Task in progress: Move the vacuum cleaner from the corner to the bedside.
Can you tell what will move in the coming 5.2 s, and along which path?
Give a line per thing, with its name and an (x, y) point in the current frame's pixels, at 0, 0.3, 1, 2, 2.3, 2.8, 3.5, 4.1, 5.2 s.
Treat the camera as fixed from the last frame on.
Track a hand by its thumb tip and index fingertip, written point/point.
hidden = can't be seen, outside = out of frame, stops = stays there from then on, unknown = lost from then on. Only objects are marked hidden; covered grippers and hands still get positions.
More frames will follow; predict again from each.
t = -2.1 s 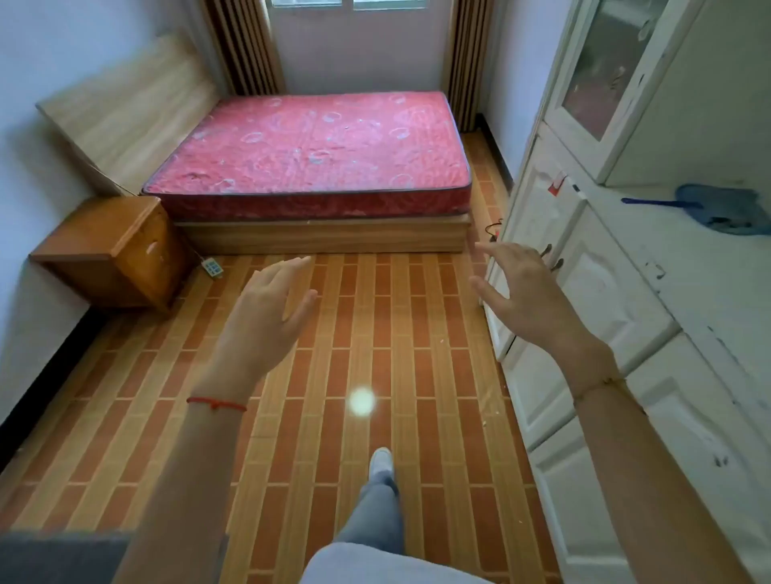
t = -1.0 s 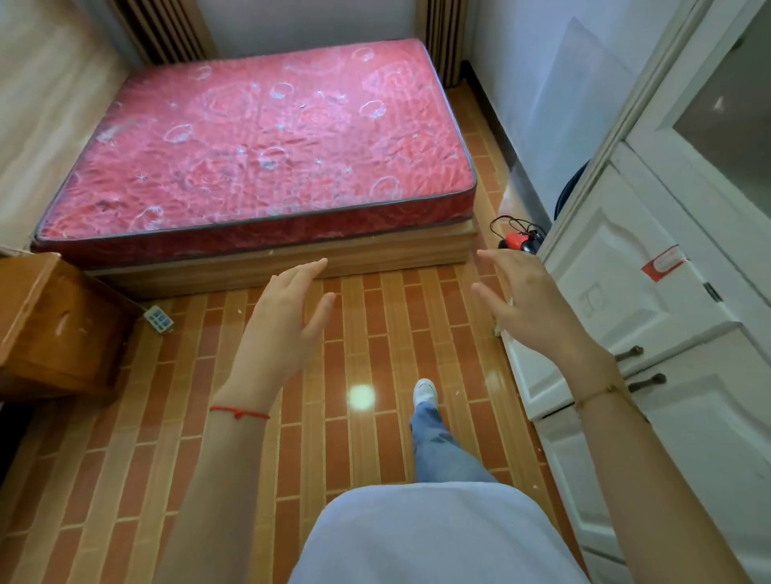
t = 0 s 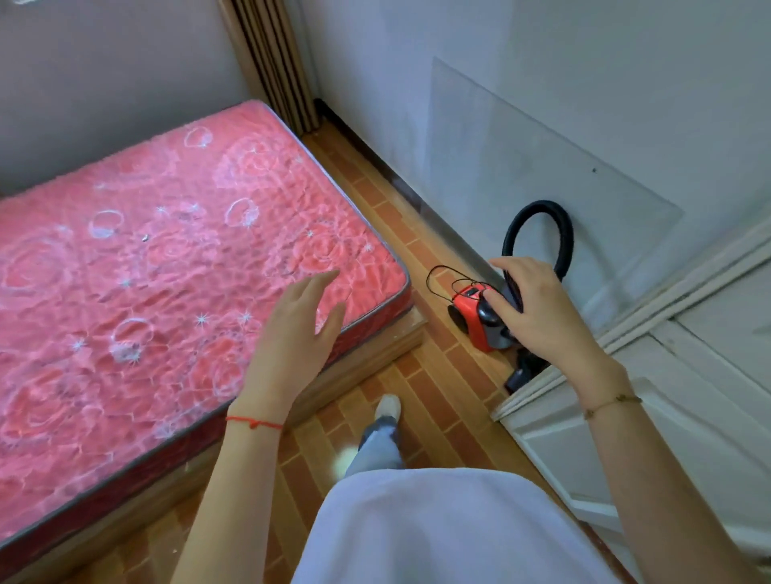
red canister vacuum cleaner: (484, 317) (484, 317) (484, 317) (484, 317) (484, 317) (488, 310) (476, 311) (480, 267) (445, 242)
black ribbed vacuum hose: (540, 210) (540, 210) (540, 210) (540, 210) (540, 210) (505, 241) (494, 229) (577, 125) (605, 7)
left hand: (342, 303)/(339, 269) (349, 200)/(355, 174) (413, 176)/(427, 158) (486, 269)/(498, 258) (481, 292)/(491, 278) (487, 309)/(494, 299) (480, 302)/(486, 297) (481, 256)/(488, 252) (444, 230)/(453, 224)
right hand: (488, 291)/(490, 263) (468, 225)/(482, 206) (504, 231)/(531, 214) (525, 282)/(564, 279) (509, 300)/(555, 297) (519, 306)/(547, 305) (523, 304)/(534, 298) (538, 243)/(557, 236) (536, 194)/(556, 176)

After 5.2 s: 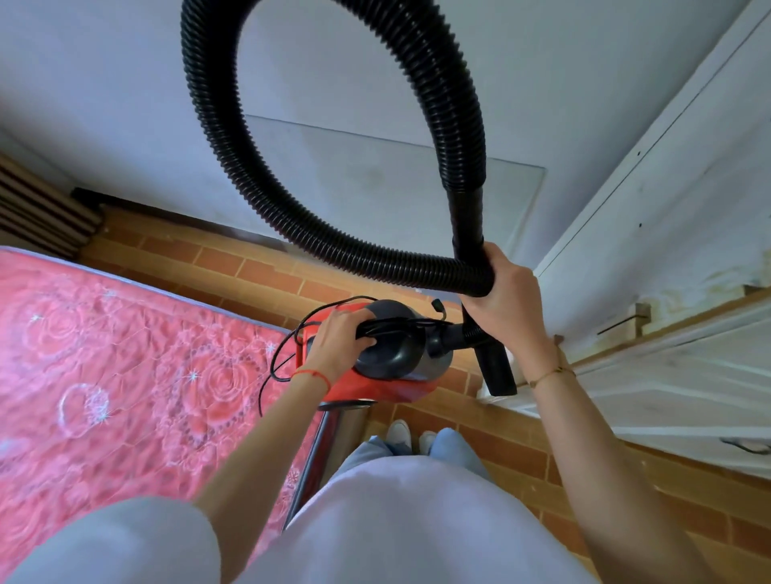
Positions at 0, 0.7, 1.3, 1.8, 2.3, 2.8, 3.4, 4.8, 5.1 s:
red canister vacuum cleaner: (378, 353) (386, 507) outside outside outside outside outside outside outside
black ribbed vacuum hose: (410, 30) (175, 213) outside hidden hidden hidden outside outside outside
left hand: (369, 342)/(373, 329) (379, 519)/(372, 508) outside outside outside outside outside outside outside
right hand: (460, 279)/(467, 247) (437, 424)/(422, 389) outside outside outside outside outside outside outside

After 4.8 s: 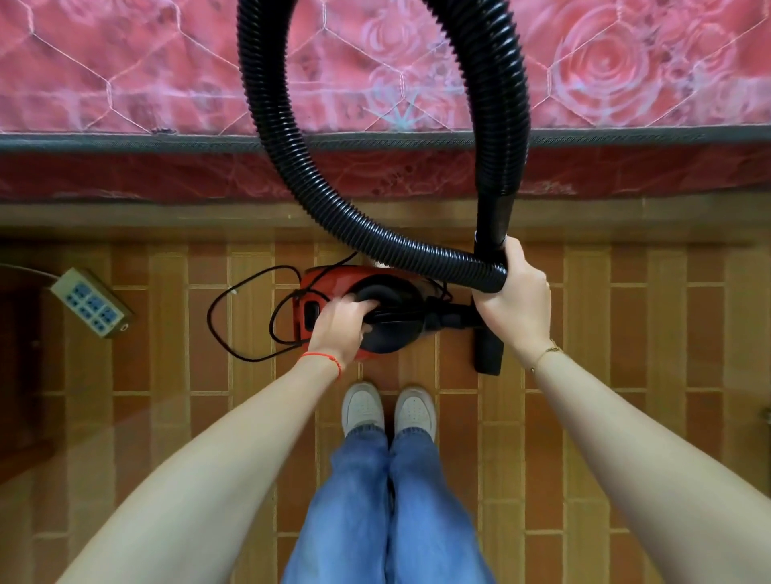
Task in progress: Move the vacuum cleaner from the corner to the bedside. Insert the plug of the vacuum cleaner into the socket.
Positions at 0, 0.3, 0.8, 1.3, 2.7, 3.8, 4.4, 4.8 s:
black ribbed vacuum hose: (482, 42) (469, 42) outside (362, 4) stops
black power cord with plug: (259, 313) (259, 313) (257, 317) (233, 334) outside outside (23, 318) (41, 312)
left hand: (364, 320)/(374, 294) (365, 323)/(370, 295) (325, 337)/(353, 305) (282, 367)/(300, 374) outside outside outside outside
right hand: (481, 275)/(486, 238) (464, 271)/(479, 240) (442, 287)/(503, 232) (440, 290)/(447, 271) outside outside outside outside

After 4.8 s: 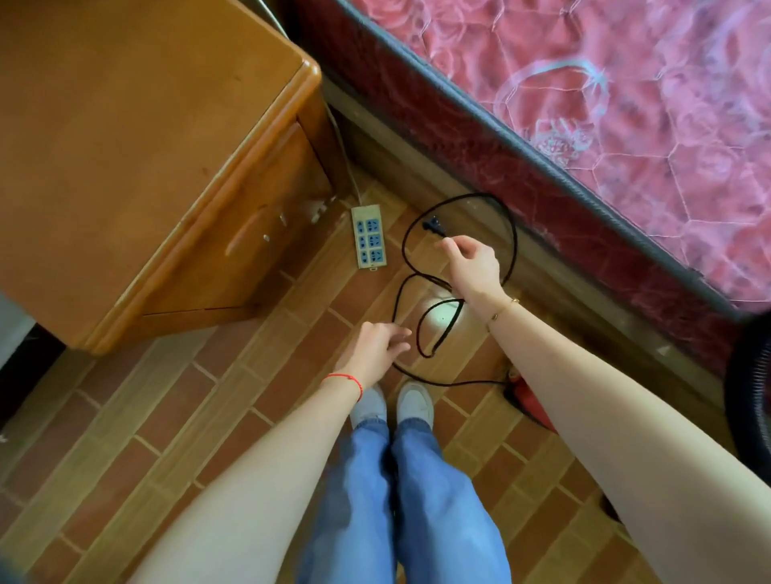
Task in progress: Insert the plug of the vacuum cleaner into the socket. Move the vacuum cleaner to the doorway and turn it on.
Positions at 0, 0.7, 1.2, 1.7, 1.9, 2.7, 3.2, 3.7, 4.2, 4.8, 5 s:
black power cord with plug: (446, 283) (412, 280) (410, 279) (408, 281) (406, 281) (407, 283) (426, 285) stops
left hand: (405, 342)/(405, 329) (355, 281)/(351, 259) (367, 269)/(350, 236) (367, 267)/(353, 237) (368, 267)/(354, 239) (366, 268)/(353, 241) (366, 269)/(356, 233) (465, 281)/(466, 217) (689, 439)/(724, 365) (759, 523)/outside (721, 504)/(737, 460)
right hand: (449, 238)/(437, 242) (381, 248)/(388, 261) (364, 246)/(372, 243) (360, 247)/(367, 239) (359, 247)/(364, 243) (354, 254)/(370, 245) (397, 251)/(408, 222) (534, 307)/(572, 250) outside outside outside

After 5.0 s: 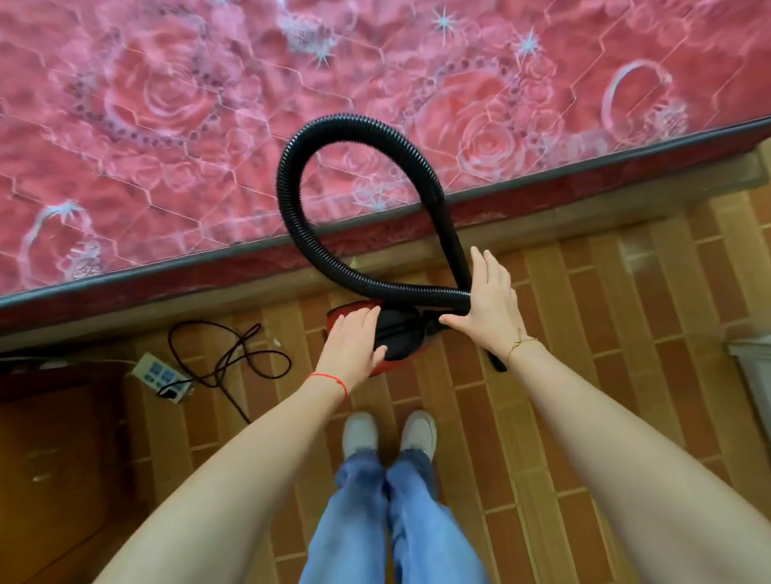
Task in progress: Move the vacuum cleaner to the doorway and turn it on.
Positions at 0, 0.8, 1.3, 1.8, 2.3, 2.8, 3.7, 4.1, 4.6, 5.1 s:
red canister vacuum cleaner: (385, 332) (375, 333) (378, 342) (408, 356) (466, 433) (516, 575) outside outside outside outside
black ribbed vacuum hose: (353, 129) (365, 132) (393, 97) outside hidden hidden hidden hidden hidden hidden
left hand: (386, 345)/(376, 306) (395, 335)/(389, 315) (398, 344)/(394, 330) (452, 391)/(446, 369) outside/(557, 537) outside outside outside outside outside
right hand: (440, 316)/(479, 248) (438, 268)/(456, 249) (471, 281)/(477, 263) (691, 354)/(711, 327) outside unknown

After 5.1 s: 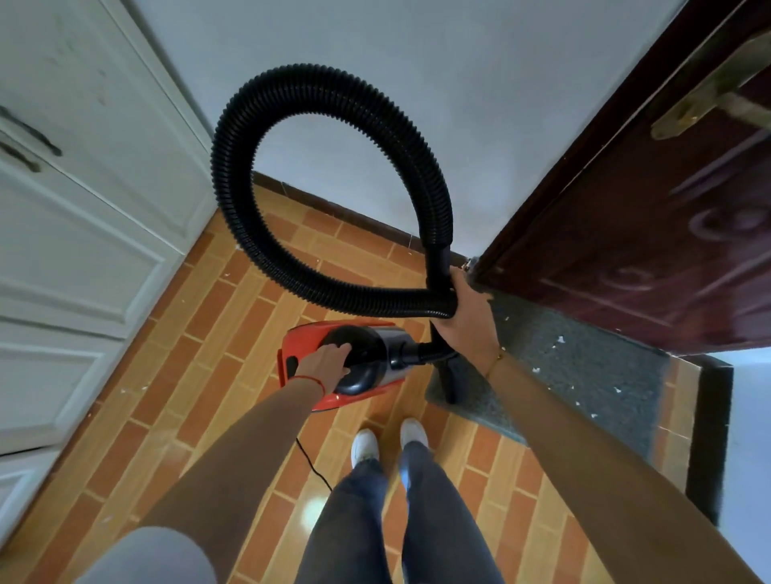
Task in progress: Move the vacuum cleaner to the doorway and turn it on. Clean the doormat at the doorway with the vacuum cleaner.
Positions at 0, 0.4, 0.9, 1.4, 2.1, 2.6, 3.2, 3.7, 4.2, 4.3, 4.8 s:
red canister vacuum cleaner: (347, 362) (364, 344) (359, 356) (354, 363) (348, 368) stops
black ribbed vacuum hose: (325, 92) (349, 145) (339, 216) (354, 247) (358, 248) (346, 260) (320, 256) (300, 258) (314, 245) (316, 247) (324, 281)
left hand: (347, 366)/(347, 348) (363, 352)/(361, 337) (360, 363)/(357, 355) (355, 370)/(352, 361) (335, 397)/(322, 377) (333, 400)/(323, 379) (328, 398)/(322, 379) (324, 351)/(317, 341) (307, 309)/(298, 307) (305, 302)/(294, 299) (293, 300)/(291, 282)
right hand: (430, 308)/(434, 286) (426, 294)/(429, 280) (401, 313)/(403, 303) (386, 320)/(388, 307) (375, 330)/(384, 308) (365, 341)/(375, 311) (362, 346)/(371, 315) (357, 322)/(366, 314) (362, 282)/(367, 272) (363, 284)/(367, 272) (366, 312)/(368, 302)

